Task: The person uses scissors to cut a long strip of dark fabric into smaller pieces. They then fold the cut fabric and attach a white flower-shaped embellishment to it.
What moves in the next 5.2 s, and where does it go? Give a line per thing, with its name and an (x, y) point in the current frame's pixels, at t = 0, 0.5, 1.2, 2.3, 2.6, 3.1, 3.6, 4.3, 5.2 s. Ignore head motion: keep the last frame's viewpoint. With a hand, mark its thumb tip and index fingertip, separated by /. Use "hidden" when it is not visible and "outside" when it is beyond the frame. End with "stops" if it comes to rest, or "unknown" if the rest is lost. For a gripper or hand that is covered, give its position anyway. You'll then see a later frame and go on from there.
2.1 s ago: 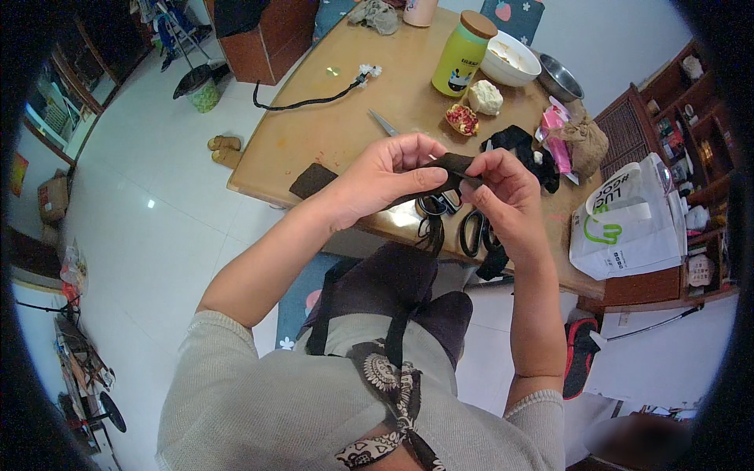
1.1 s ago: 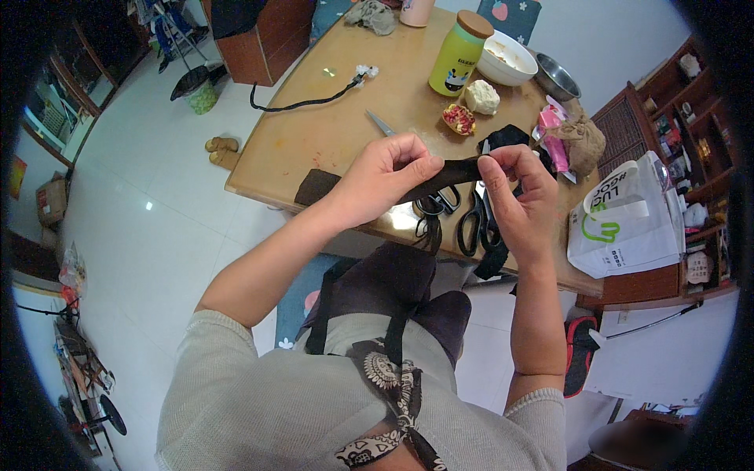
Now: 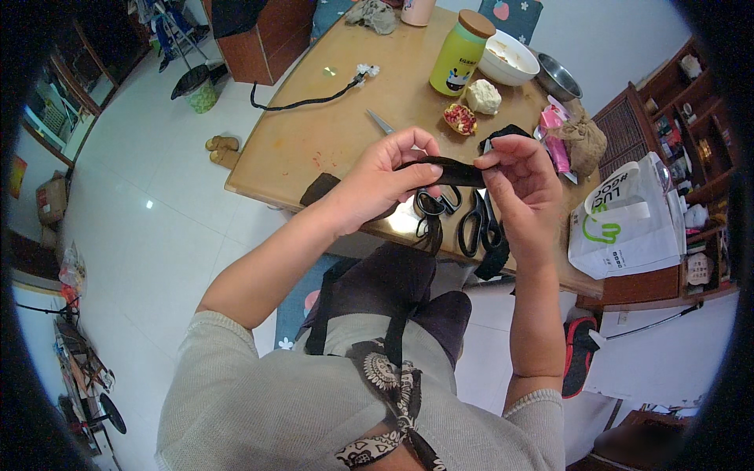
dark brown fabric strip: (448, 173) (455, 183) (400, 169) (399, 216) (400, 211) (409, 211) stops
black cord with white flowers: (318, 100) (318, 100) (318, 100) (371, 80) (396, 95) (408, 106) (400, 106) (403, 107) (424, 122)
left hand: (439, 170)/(438, 159) (435, 178)/(428, 178) (436, 162)/(444, 160) (361, 74)/(357, 90) (389, 86)/(387, 110) (398, 99)/(396, 116) (387, 97)/(388, 116) (390, 102)/(389, 118) (408, 106)/(415, 114)
right hand: (489, 170)/(497, 142) (490, 189)/(488, 150) (455, 154)/(432, 145) (430, 135)/(426, 139) (438, 128)/(442, 113) (459, 137)/(456, 120) (456, 140)/(456, 117) (473, 124)/(467, 145) (460, 130)/(460, 126)

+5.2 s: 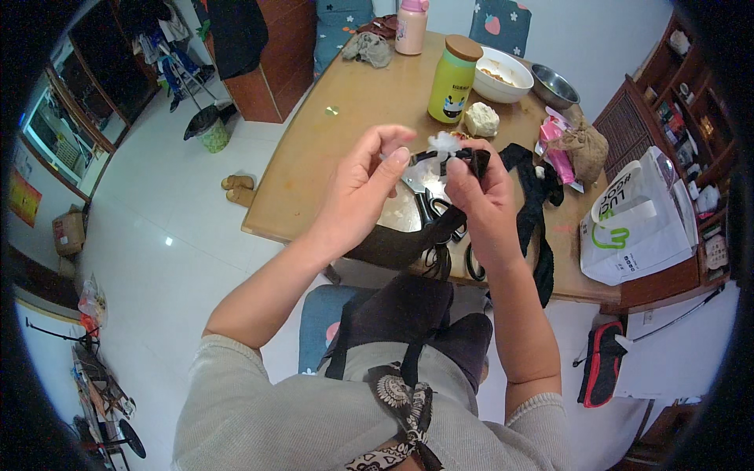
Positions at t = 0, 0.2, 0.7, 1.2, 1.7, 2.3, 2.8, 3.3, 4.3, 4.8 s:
black cord with white flowers: (418, 158) (433, 154) (382, 189) (323, 158) (326, 160) (324, 162) (430, 175) (394, 179) (396, 181) (399, 185)
left hand: (401, 145)/(409, 151) (432, 161)/(439, 138) (424, 199)/(434, 175) (398, 207)/(431, 206) (401, 216)/(434, 217) (406, 205)/(434, 187) (425, 182)/(431, 149) (420, 190)/(414, 173) (427, 175)/(427, 186) (433, 181)/(431, 199)
right hand: (452, 162)/(453, 157) (441, 171)/(450, 158) (454, 173)/(459, 158) (457, 185)/(459, 165) (451, 183)/(450, 172) (452, 180)/(449, 166) (455, 169)/(442, 174) (470, 159)/(462, 163) (472, 159)/(459, 170) (466, 161)/(447, 183)

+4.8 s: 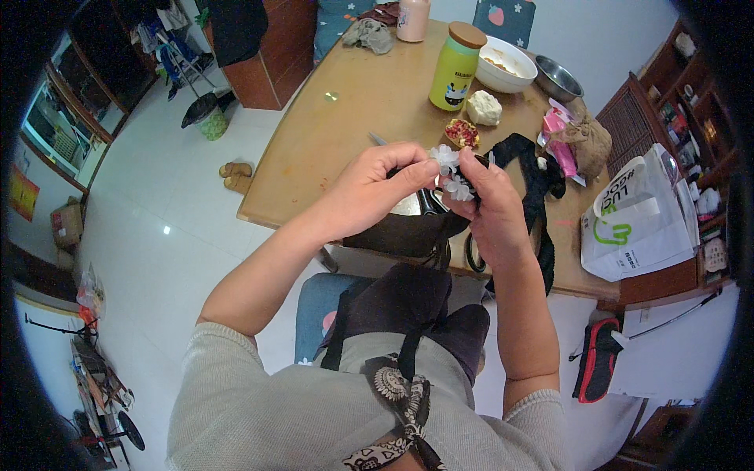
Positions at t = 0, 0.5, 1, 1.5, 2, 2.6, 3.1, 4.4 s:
black cord with white flowers: (398, 172) (394, 184) (399, 186) (391, 191) (389, 192) (392, 193) (393, 201) (393, 169)
left hand: (433, 168)/(431, 187) (423, 193)/(421, 196) (413, 196)/(413, 178) (419, 202)/(413, 182) (416, 204)/(413, 184) (421, 202)/(420, 186) (420, 172)/(425, 215) (399, 179)/(395, 168)
right hand: (469, 148)/(448, 171) (480, 166)/(462, 179) (477, 168)/(462, 181) (478, 176)/(463, 185) (474, 170)/(464, 193) (476, 171)/(463, 188) (471, 171)/(461, 182) (482, 175)/(466, 182)

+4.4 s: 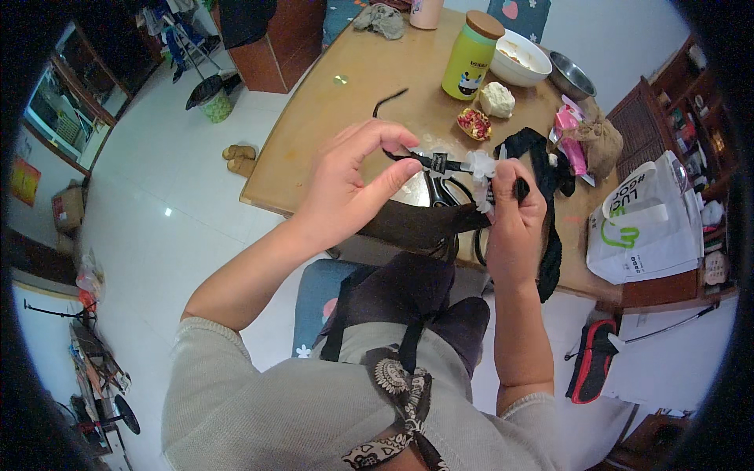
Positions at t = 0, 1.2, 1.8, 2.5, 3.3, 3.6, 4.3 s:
dark brown fabric strip: (428, 226) (429, 228) (430, 232) (434, 237) (459, 214) (469, 219) (466, 226)
black cord with white flowers: (406, 155) (431, 175) (407, 159) (412, 159) (421, 157) (422, 164) (426, 138)
left hand: (413, 167)/(408, 155) (423, 171)/(421, 173) (392, 147)/(392, 171) (396, 158)/(383, 171) (403, 154)/(390, 187) (406, 159)/(392, 192) (426, 143)/(431, 146)
right hand: (498, 168)/(481, 174) (496, 176)/(479, 179) (507, 172)/(501, 190) (522, 163)/(507, 179) (529, 153)/(524, 137) (531, 154)/(529, 151) (502, 160)/(503, 156)

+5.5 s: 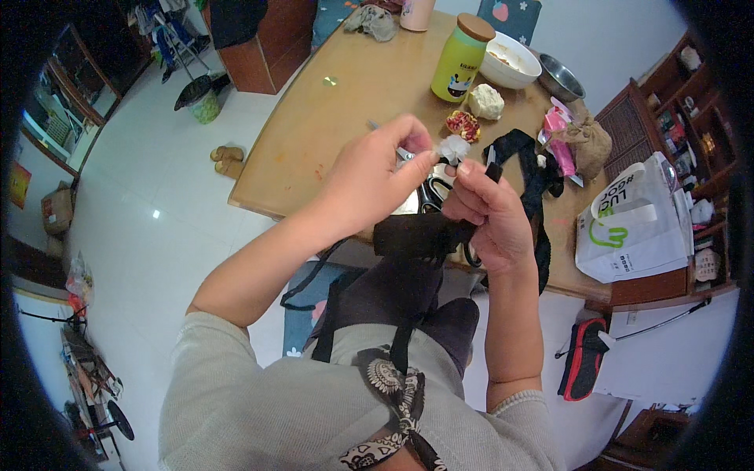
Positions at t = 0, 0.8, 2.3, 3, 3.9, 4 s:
black cord with white flowers: (443, 153) (434, 160) (428, 167) (432, 150) (398, 187) (398, 187)
left hand: (431, 159)/(422, 153) (433, 161)/(439, 142) (437, 162)/(435, 150) (439, 148)/(446, 140) (435, 138)/(450, 128) (435, 137)/(450, 128)
right hand: (466, 168)/(462, 174) (452, 170)/(459, 161) (472, 156)/(471, 168) (464, 158)/(455, 161) stops

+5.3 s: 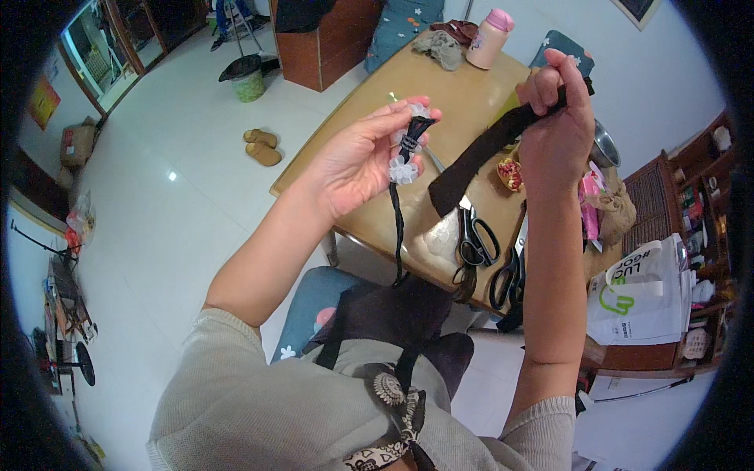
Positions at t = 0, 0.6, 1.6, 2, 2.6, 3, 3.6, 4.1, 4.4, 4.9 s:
dark brown fabric strip: (485, 146) (472, 183) stops
black cord with white flowers: (394, 191) (393, 198) (390, 183) (393, 181) (395, 183) (400, 185) (417, 189) (427, 198) stops
large black-handled scissors: (465, 206) (460, 209) (473, 227) (488, 209) (469, 233) (473, 234) (466, 224) (467, 212) (474, 203) (475, 192)
left hand: (401, 108)/(423, 102) (403, 116)/(420, 106) (393, 92)/(415, 87) (396, 89)/(416, 86) (402, 93)/(411, 83) (405, 93)/(417, 84) (410, 100)/(420, 94) (426, 118)/(436, 113) (431, 124)/(441, 119) (426, 124)/(437, 123)
right hand: (567, 63)/(544, 63) (472, 240)/(484, 230) (505, 238)/(485, 248) (534, 226)/(500, 242) (511, 277)/(473, 283) (518, 302)/(471, 293) (497, 293)/(449, 281) (491, 269)/(446, 262) (509, 253)/(452, 252) (514, 234)/(458, 244)

